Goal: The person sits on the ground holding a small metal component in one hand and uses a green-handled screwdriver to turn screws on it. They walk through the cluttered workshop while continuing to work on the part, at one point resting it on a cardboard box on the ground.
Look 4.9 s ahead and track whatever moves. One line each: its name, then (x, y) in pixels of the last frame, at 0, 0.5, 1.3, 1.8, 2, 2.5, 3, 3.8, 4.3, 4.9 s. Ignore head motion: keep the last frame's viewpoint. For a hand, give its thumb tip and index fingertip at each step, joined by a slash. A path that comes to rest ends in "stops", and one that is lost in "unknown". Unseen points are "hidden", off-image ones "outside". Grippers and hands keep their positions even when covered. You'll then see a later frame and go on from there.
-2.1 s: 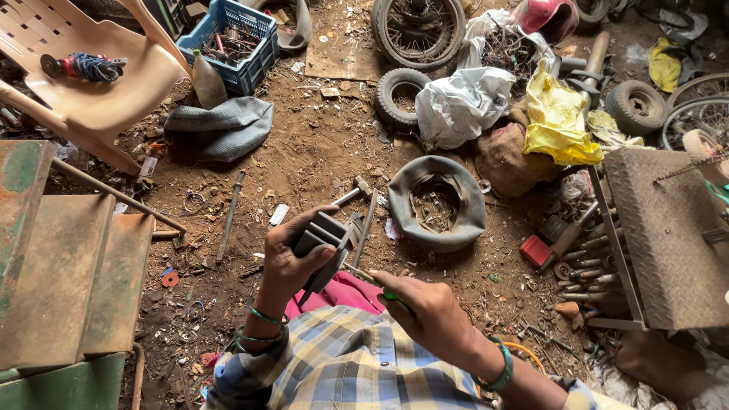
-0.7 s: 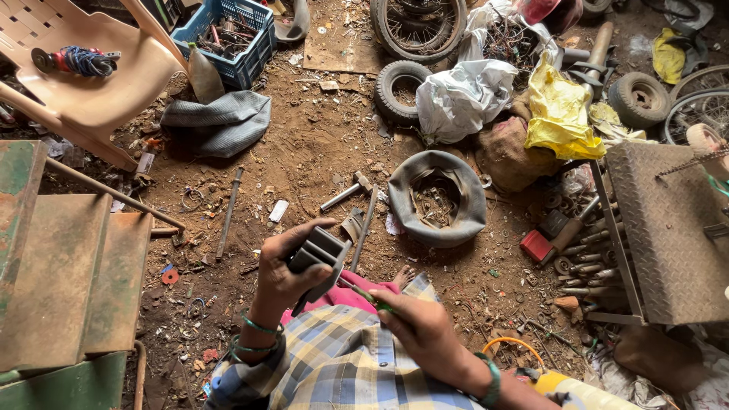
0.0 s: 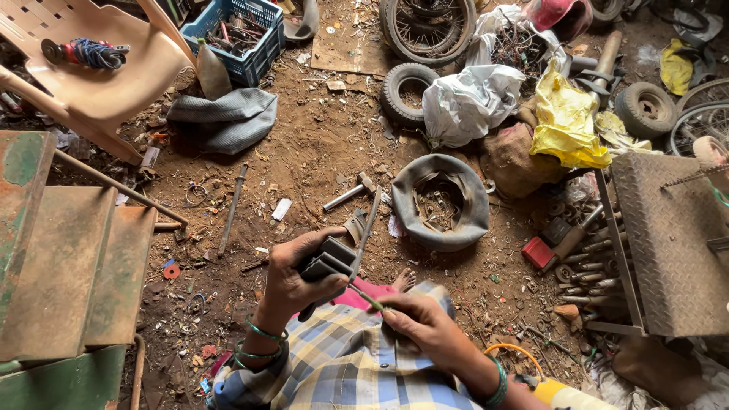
grey finned metal component: (333, 263) (314, 259) (317, 242) (325, 254) (326, 250) (323, 261) (323, 243) (331, 250) stops
green-handled screwdriver: (378, 306) (387, 299) (369, 282) (383, 305) (384, 293) (390, 306) (385, 291) stops
left hand: (348, 281)/(342, 232) (330, 273)/(321, 223) (327, 250)/(325, 213) (341, 269)/(334, 223) (344, 261)/(334, 219) (339, 280)/(332, 228) (335, 253)/(332, 213) (348, 261)/(344, 220) (338, 261)/(333, 220) (343, 261)/(338, 219)
right hand: (387, 314)/(370, 307) (412, 309)/(379, 286) (386, 305)/(375, 275) (390, 298)/(372, 302) (384, 305)/(381, 284) (410, 300)/(391, 299) (390, 306)/(379, 278) (398, 298)/(383, 297) (389, 303)/(381, 279) (390, 308)/(381, 284)

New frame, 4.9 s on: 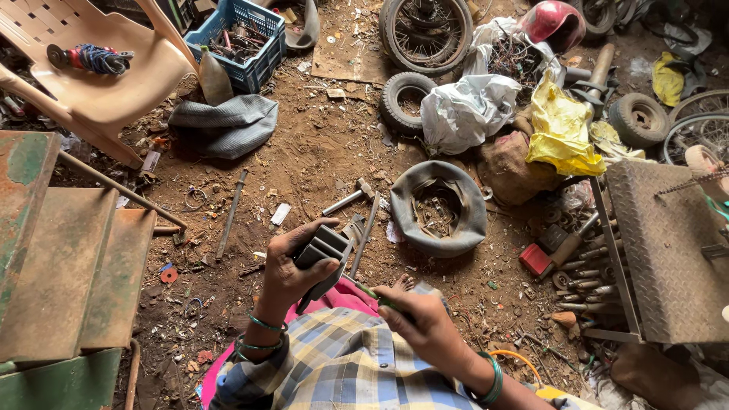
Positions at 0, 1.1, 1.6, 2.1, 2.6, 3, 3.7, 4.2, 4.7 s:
grey finned metal component: (323, 254) (309, 262) (317, 270) (335, 261) (386, 324) (408, 357) (441, 332) (466, 341) outside
green-handled screwdriver: (380, 298) (363, 302) (370, 324) (387, 308) (417, 399) outside outside outside outside
left hand: (340, 263)/(336, 222) (324, 271)/(319, 232) (329, 282)/(328, 241) (340, 258)/(346, 235) (399, 328)/(405, 300) (422, 366)/(427, 334) (454, 342)/(462, 314) (470, 355)/(490, 332) outside
right hand: (386, 310)/(377, 286) (371, 318)/(360, 291) (380, 318)/(363, 326) (384, 323)/(384, 291) (428, 398)/(405, 386) outside outside/(467, 403) outside outside

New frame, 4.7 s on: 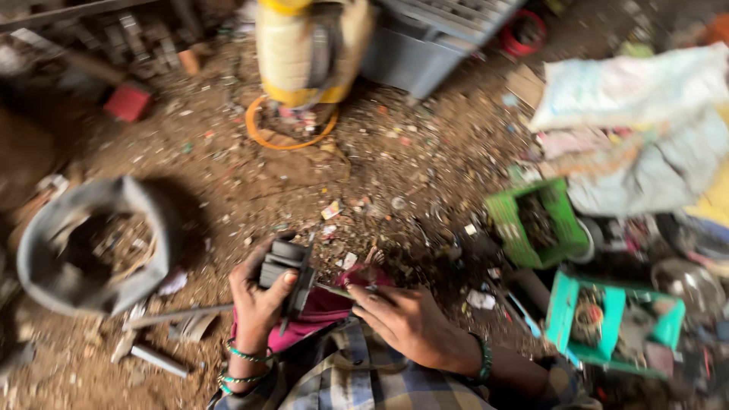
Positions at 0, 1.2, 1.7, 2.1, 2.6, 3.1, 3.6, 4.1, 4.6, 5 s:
grey finned metal component: (289, 271) (494, 162) (587, 80) (604, 53) (669, 7) outside outside outside outside outside
green-handled screwdriver: (359, 296) (539, 199) (586, 137) (614, 91) (654, 70) outside outside outside outside outside
left hand: (297, 273)/(287, 237) (505, 158)/(497, 154) (601, 80)/(596, 81) (619, 49)/(613, 54) (681, 5)/(672, 6) outside outside outside outside outside
right hand: (360, 314)/(354, 287) (539, 213)/(544, 197) (596, 135)/(579, 134) (610, 99)/(619, 90) (667, 71)/(647, 68) outside outside outside outside outside

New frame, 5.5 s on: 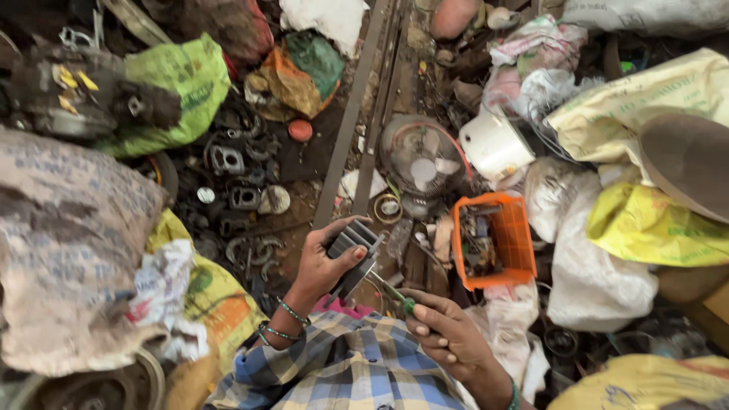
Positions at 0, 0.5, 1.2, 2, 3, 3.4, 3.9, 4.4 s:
grey finned metal component: (354, 253) (346, 152) (390, 49) outside outside outside outside outside
green-handled screwdriver: (406, 303) (395, 199) (427, 100) (440, 26) outside outside outside outside
left hand: (366, 251)/(368, 225) (355, 145)/(359, 135) (400, 41)/(398, 40) outside outside outside outside outside
right hand: (422, 308)/(402, 294) (393, 212)/(389, 183) (430, 105)/(422, 93) (451, 19)/(434, 27) outside outside outside outside

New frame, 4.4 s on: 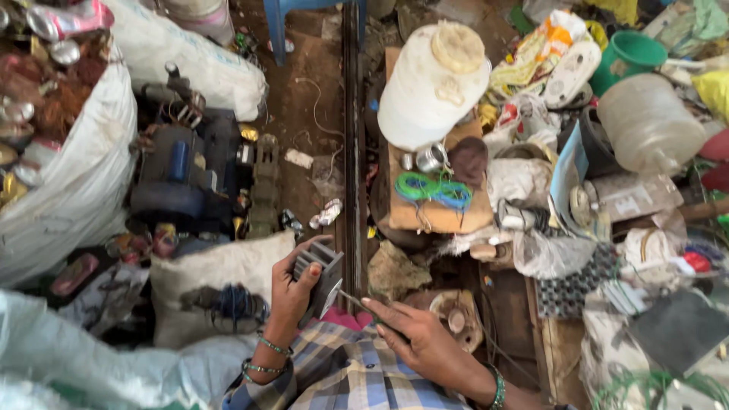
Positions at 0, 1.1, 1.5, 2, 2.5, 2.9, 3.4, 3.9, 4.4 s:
grey finned metal component: (319, 272) (288, 85) (309, 44) outside outside outside outside outside outside
green-handled screwdriver: (372, 312) (340, 109) (353, 94) outside outside outside outside outside outside
left hand: (321, 262)/(328, 241) (287, 69)/(294, 75) (308, 28)/(315, 40) outside outside outside outside outside outside
right hand: (379, 333)/(366, 299) (343, 116)/(331, 101) (366, 85)/(349, 94) outside outside outside outside outside outside

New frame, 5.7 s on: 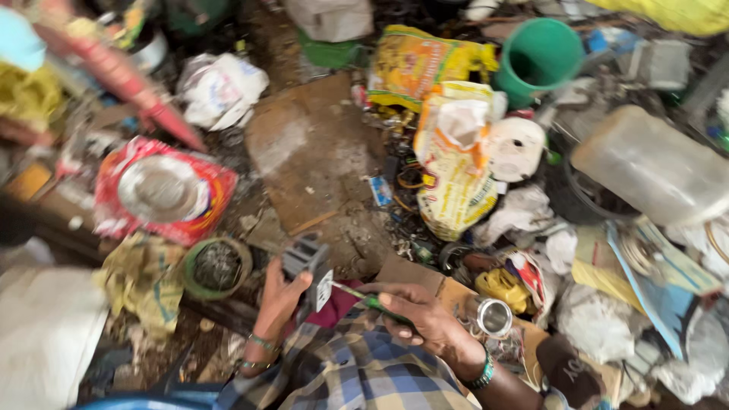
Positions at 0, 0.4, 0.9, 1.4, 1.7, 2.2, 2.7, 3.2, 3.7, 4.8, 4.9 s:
grey finned metal component: (308, 268) (332, 245) (376, 220) (402, 159) (407, 140) (414, 130) (466, 144) (507, 147) (485, 160) (465, 175) (467, 169)
green-handled screwdriver: (371, 301) (391, 288) (420, 281) (405, 219) (390, 198) (393, 189) (448, 211) (463, 235) (474, 222) (459, 238) (460, 238)
left hand: (312, 269)/(308, 241) (348, 252)/(346, 225) (389, 222)/(396, 201) (413, 137)/(425, 154) (421, 128)/(426, 148) (430, 125)/(435, 139) (492, 124)/(496, 153) (525, 136)/(533, 159) (505, 151)/(509, 165) (482, 167)/(490, 178) (481, 161)/(490, 175)
right hand: (383, 297)/(363, 291) (398, 298)/(380, 276) (427, 290)/(412, 269) (414, 221)/(400, 241) (396, 198)/(374, 222) (385, 188)/(397, 192) (467, 227)/(449, 205) (464, 243)/(455, 230) (459, 228)/(489, 214) (451, 238)/(472, 221) (478, 248)/(466, 224)

